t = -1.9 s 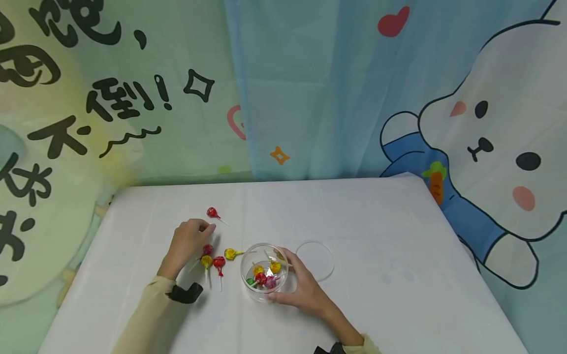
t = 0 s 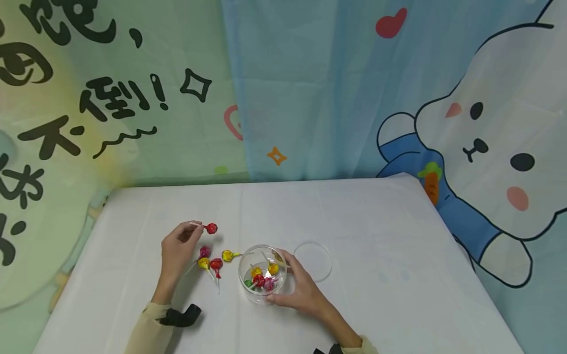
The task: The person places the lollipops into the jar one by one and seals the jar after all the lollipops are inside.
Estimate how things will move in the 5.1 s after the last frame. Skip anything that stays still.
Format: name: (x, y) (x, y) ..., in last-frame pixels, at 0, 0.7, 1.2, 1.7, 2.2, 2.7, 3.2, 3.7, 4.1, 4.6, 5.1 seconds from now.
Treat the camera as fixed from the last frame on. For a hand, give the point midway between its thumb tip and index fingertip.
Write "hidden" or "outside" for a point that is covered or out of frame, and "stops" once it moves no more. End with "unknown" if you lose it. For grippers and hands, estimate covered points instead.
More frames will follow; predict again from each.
red lollipop: (211, 228) (253, 268) (263, 270) stops
yellow lollipop: (204, 264) (204, 264) (204, 264) (204, 264) (204, 264) (204, 264) (208, 262) (215, 276) (223, 279) (228, 278) (258, 277)
left hand: (218, 224) (253, 261) (256, 257) (211, 259) (209, 267) (221, 269) (225, 270) (222, 270) (225, 271) (231, 271) (244, 257)

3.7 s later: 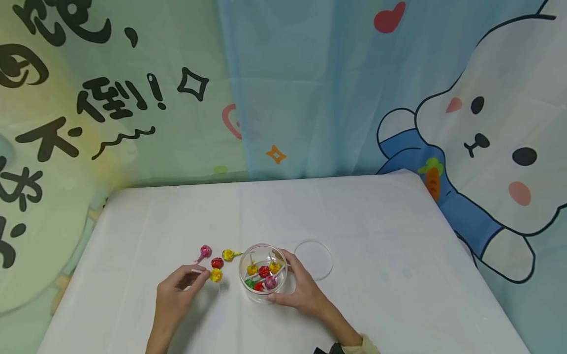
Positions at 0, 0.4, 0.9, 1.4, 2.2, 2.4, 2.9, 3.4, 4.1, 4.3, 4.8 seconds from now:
yellow lollipop: (215, 275) (223, 279) (229, 278) (258, 276) stops
left hand: (222, 269) (226, 271) (232, 271) (244, 257) (213, 263) (214, 264) (211, 264) (205, 264) (208, 263) (210, 263) (211, 258)

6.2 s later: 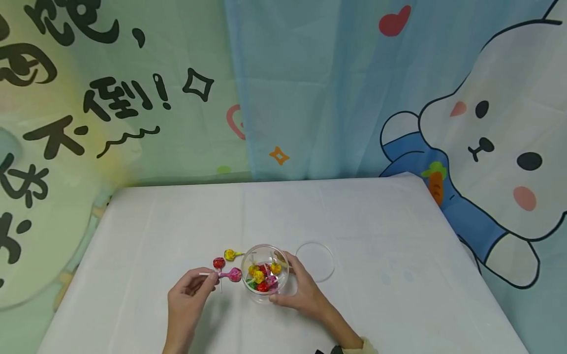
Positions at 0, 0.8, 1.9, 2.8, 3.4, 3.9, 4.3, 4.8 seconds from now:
pink lollipop: (234, 275) (269, 275) stops
red lollipop: (219, 264) (219, 264) (219, 264) (220, 263) (211, 267) (208, 273) (209, 281) (231, 275)
left hand: (229, 267) (233, 261) (222, 265) (234, 270) (224, 262) (218, 264) (216, 267) (232, 261)

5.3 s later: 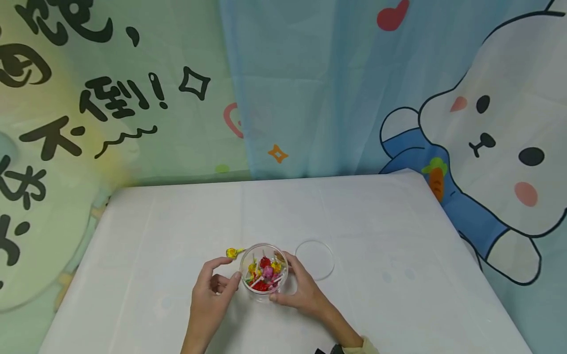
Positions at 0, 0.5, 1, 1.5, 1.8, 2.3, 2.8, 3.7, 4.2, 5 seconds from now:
yellow lollipop: (232, 253) (232, 253) (232, 253) (232, 253) (232, 253) (226, 258) (221, 263) (216, 266) (218, 265) (228, 267)
left hand: (250, 262) (234, 262) (236, 261) (241, 255) (249, 245) (262, 247) (236, 254) (220, 264) (222, 260) (227, 263)

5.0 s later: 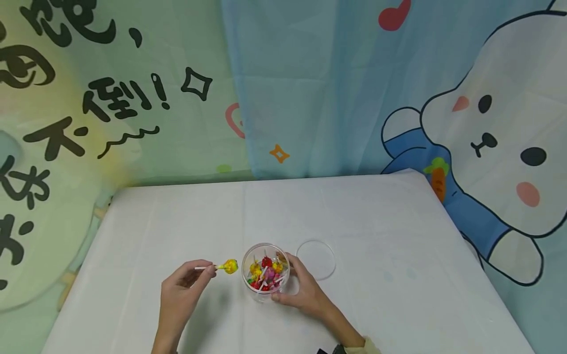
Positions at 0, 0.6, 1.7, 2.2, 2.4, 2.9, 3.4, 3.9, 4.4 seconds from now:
yellow lollipop: (229, 266) (255, 266) (278, 270) stops
clear round jar lid: (315, 260) (315, 260) (315, 260) (315, 260) (315, 260) (315, 260) (316, 257) (310, 253) (307, 248)
left hand: (229, 263) (252, 261) (258, 256) (263, 262) (263, 265) (265, 270) (273, 271) stops
right hand: (287, 269) (287, 269) (287, 269) (287, 268) (287, 269) (314, 262) (326, 258) (321, 254) (317, 242)

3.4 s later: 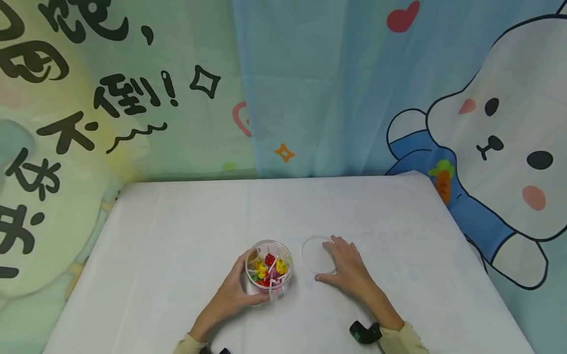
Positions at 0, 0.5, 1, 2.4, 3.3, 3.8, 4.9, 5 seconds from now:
clear round jar lid: (319, 256) (314, 251) (312, 246) (267, 262) (269, 261) (269, 262) (271, 265) (271, 267)
right hand: (329, 257) (324, 252) (321, 240) (273, 268) (288, 253) (285, 259) (289, 261) (290, 263)

